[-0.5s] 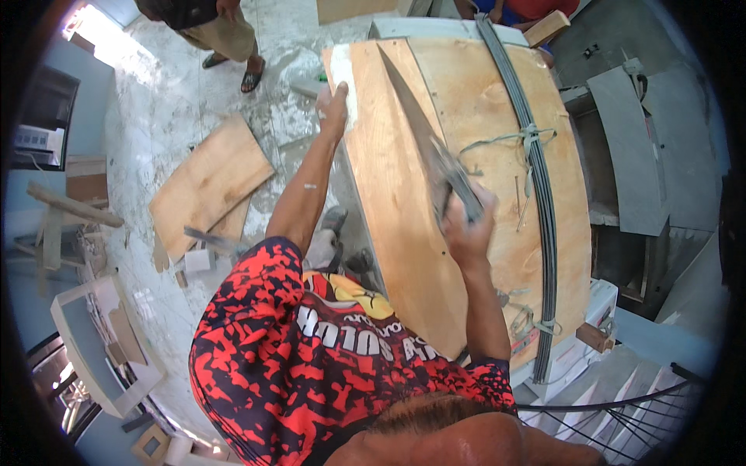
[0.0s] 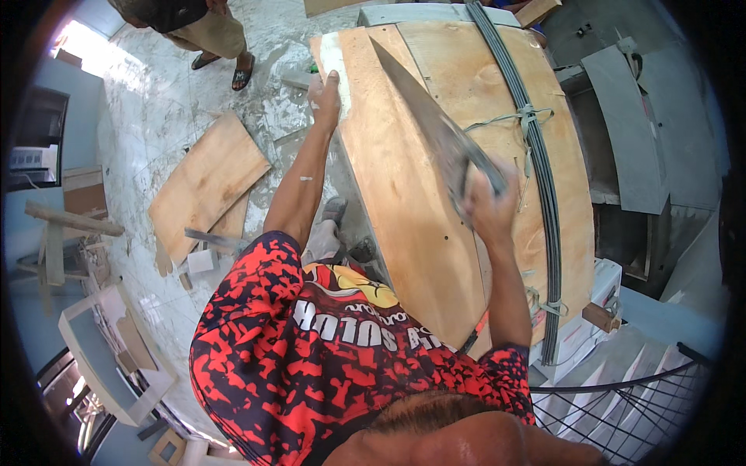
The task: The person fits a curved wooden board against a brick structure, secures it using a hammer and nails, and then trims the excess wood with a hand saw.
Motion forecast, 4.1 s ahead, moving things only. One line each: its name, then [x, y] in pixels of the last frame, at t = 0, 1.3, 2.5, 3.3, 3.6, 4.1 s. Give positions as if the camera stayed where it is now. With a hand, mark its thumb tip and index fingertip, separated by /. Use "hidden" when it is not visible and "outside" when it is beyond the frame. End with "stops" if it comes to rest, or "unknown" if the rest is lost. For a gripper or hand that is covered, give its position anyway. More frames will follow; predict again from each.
hand saw with dark handle: [443, 133] [421, 90] [454, 157] [534, 220] [513, 213] [526, 210]
left hand: [340, 72]/[336, 69] [341, 71]/[338, 68] [335, 71]/[336, 71] [343, 71]/[345, 70] [354, 139]/[363, 138] [378, 178]/[386, 176]
right hand: [478, 166]/[483, 157] [445, 113]/[457, 108] [485, 188]/[491, 179] [521, 257]/[534, 250] [486, 269]/[494, 251] [489, 250]/[511, 241]

